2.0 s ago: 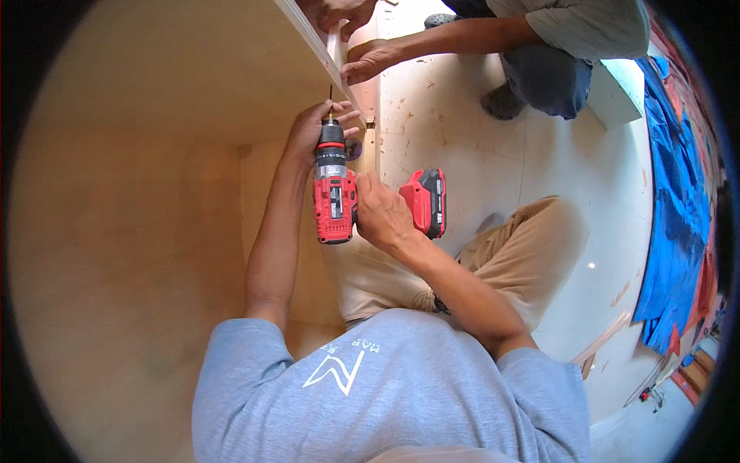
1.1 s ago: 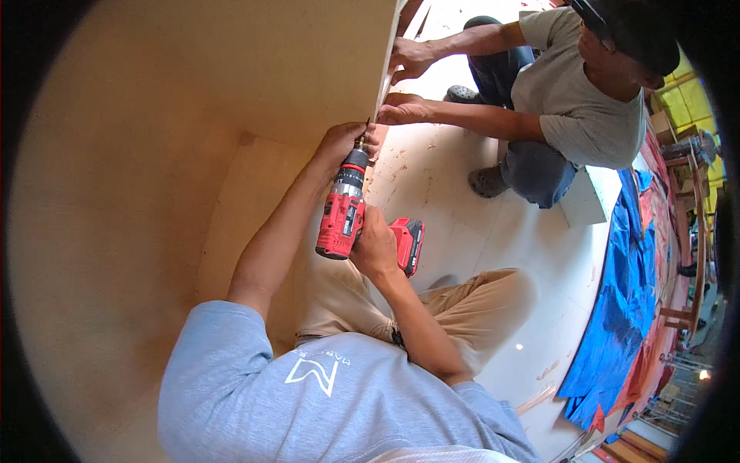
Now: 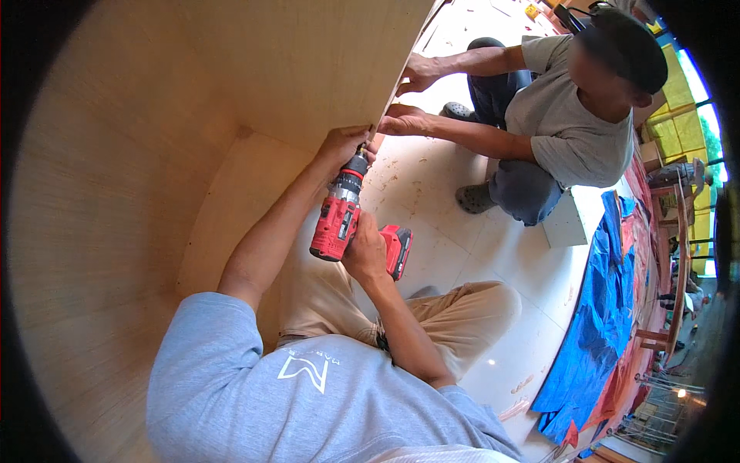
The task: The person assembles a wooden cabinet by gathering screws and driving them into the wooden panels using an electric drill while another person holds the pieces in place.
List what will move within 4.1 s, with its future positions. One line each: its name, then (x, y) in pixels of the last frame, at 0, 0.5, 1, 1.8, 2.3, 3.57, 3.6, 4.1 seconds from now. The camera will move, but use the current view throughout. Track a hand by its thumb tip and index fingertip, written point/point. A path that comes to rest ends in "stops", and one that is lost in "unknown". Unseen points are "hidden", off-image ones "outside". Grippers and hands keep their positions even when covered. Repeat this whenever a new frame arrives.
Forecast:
left hand: (369, 131)/(377, 133) (370, 131)/(376, 137) (375, 178)/(365, 172) (373, 178)/(362, 179) (371, 178)/(362, 174) (375, 174)/(368, 175) (375, 174)/(367, 175) (370, 181)/(366, 178)

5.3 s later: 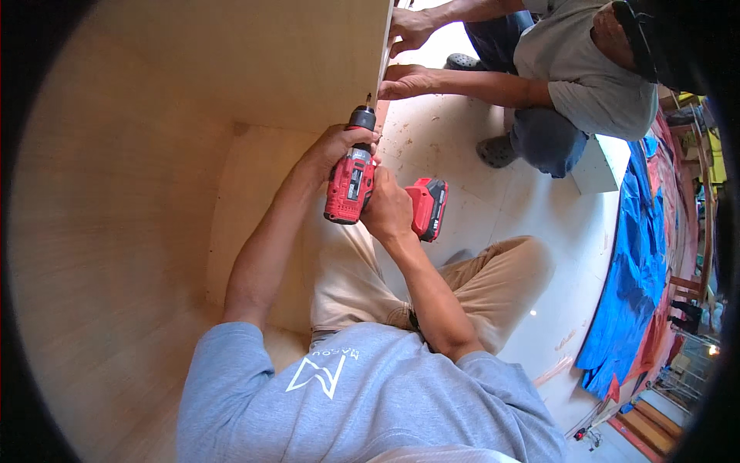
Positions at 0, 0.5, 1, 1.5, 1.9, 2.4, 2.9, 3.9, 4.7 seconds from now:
red and black cordless drill: (351, 183) (351, 184) (351, 182) (352, 181) (350, 184) (350, 184) (472, 194) (431, 198) (377, 216)
left hand: (374, 138)/(376, 135) (371, 138)/(372, 139) (372, 136)/(376, 135) (370, 137)/(378, 137) (367, 137)/(378, 137) (374, 134)/(378, 135) (367, 152)/(365, 145) (358, 141)/(363, 142) (342, 122)/(352, 124)
right hand: (361, 190)/(376, 178) (362, 192)/(377, 168) (357, 193)/(377, 178) (366, 189)/(379, 175) (360, 196)/(378, 169) (365, 196)/(378, 180) (442, 219)/(448, 200) (431, 220)/(438, 189) (395, 228)/(405, 186)

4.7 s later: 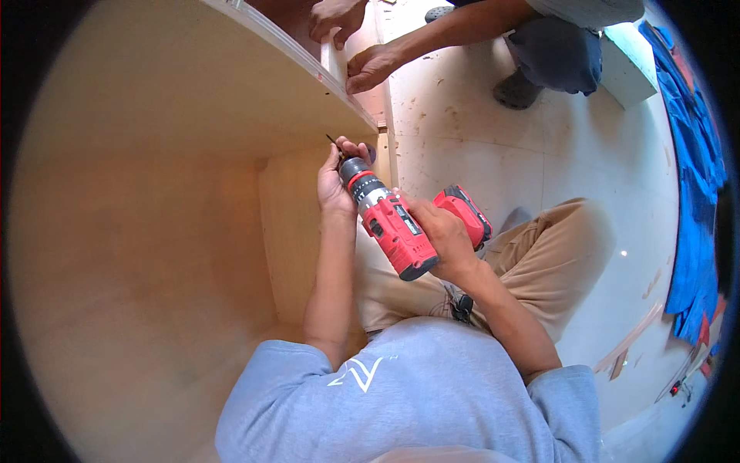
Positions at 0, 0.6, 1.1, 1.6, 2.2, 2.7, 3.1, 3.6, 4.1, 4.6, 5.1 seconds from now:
red and black cordless drill: (391, 227) (395, 229) (386, 228) (382, 232) (352, 212) (353, 212) (353, 212) (357, 211) (365, 205) stops
left hand: (328, 144)/(338, 143) (327, 148)/(336, 150) (332, 148)/(343, 151) (331, 144)/(343, 148) (339, 121)/(349, 125) (339, 120)/(349, 123) (339, 119)/(351, 123) (339, 122)/(355, 124) (335, 113)/(350, 102) (342, 110)/(354, 101) (340, 109)/(355, 103)
right hand: (410, 236)/(402, 192) (408, 236)/(399, 192) (408, 233)/(396, 191) (404, 230)/(391, 195) (376, 210)/(371, 175) (373, 207)/(371, 173) (373, 207)/(370, 174) (379, 207)/(372, 171) (375, 217)/(375, 169) stops

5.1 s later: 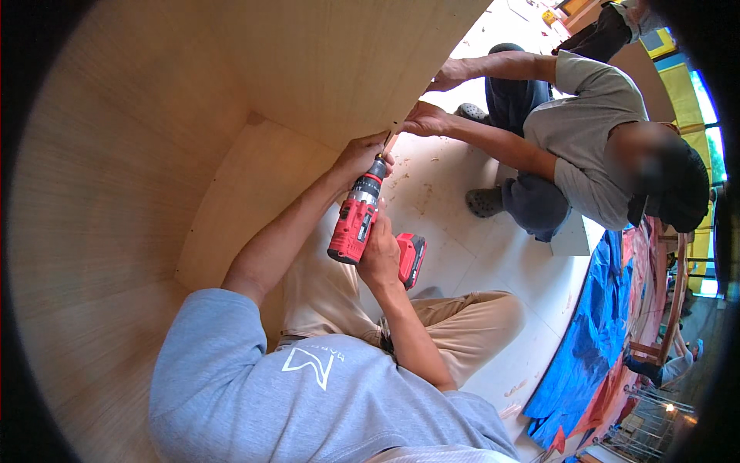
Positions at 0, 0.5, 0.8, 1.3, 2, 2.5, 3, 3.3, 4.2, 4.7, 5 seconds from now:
red and black cordless drill: (356, 221) (356, 219) (355, 219) (357, 219) (360, 219) (360, 218) (361, 217) (360, 216) (359, 219) (368, 237) (402, 263)
left hand: (385, 138)/(396, 141) (387, 157)/(390, 149) (393, 172)/(390, 168) (396, 173)/(387, 172) (398, 172)/(390, 173) (397, 172)/(389, 171) (397, 168)/(389, 171) (397, 168)/(389, 171) (382, 187)/(375, 190) (370, 184)/(374, 193) (377, 152)/(371, 152)
right hand: (357, 235)/(386, 201) (357, 236)/(387, 201) (354, 234)/(387, 200) (358, 230)/(389, 199) (360, 231)/(391, 198) (359, 232)/(389, 198) (364, 234)/(391, 195) (365, 232)/(390, 195) (368, 230)/(386, 196) (372, 252)/(391, 217) (383, 282)/(393, 269)

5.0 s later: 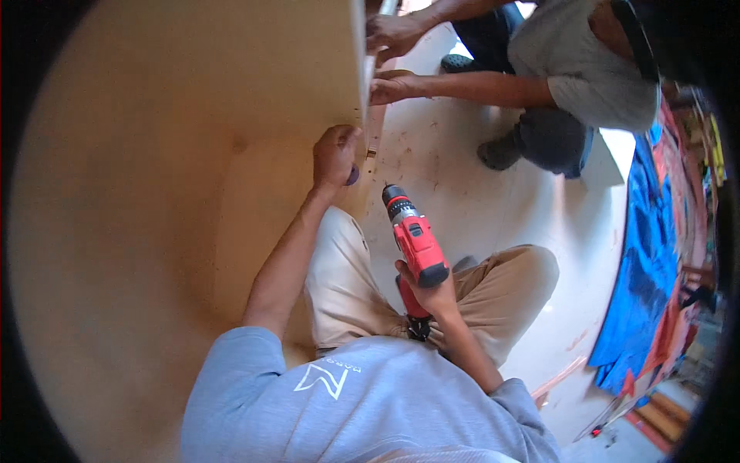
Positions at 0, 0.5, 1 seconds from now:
red and black cordless drill: (417, 241) (406, 244) (400, 254)
left hand: (359, 131)/(354, 133) (343, 137)/(330, 134) (323, 97)/(313, 97)
right hand: (401, 266)/(409, 249) (411, 263)/(419, 233) (409, 277)/(414, 248)

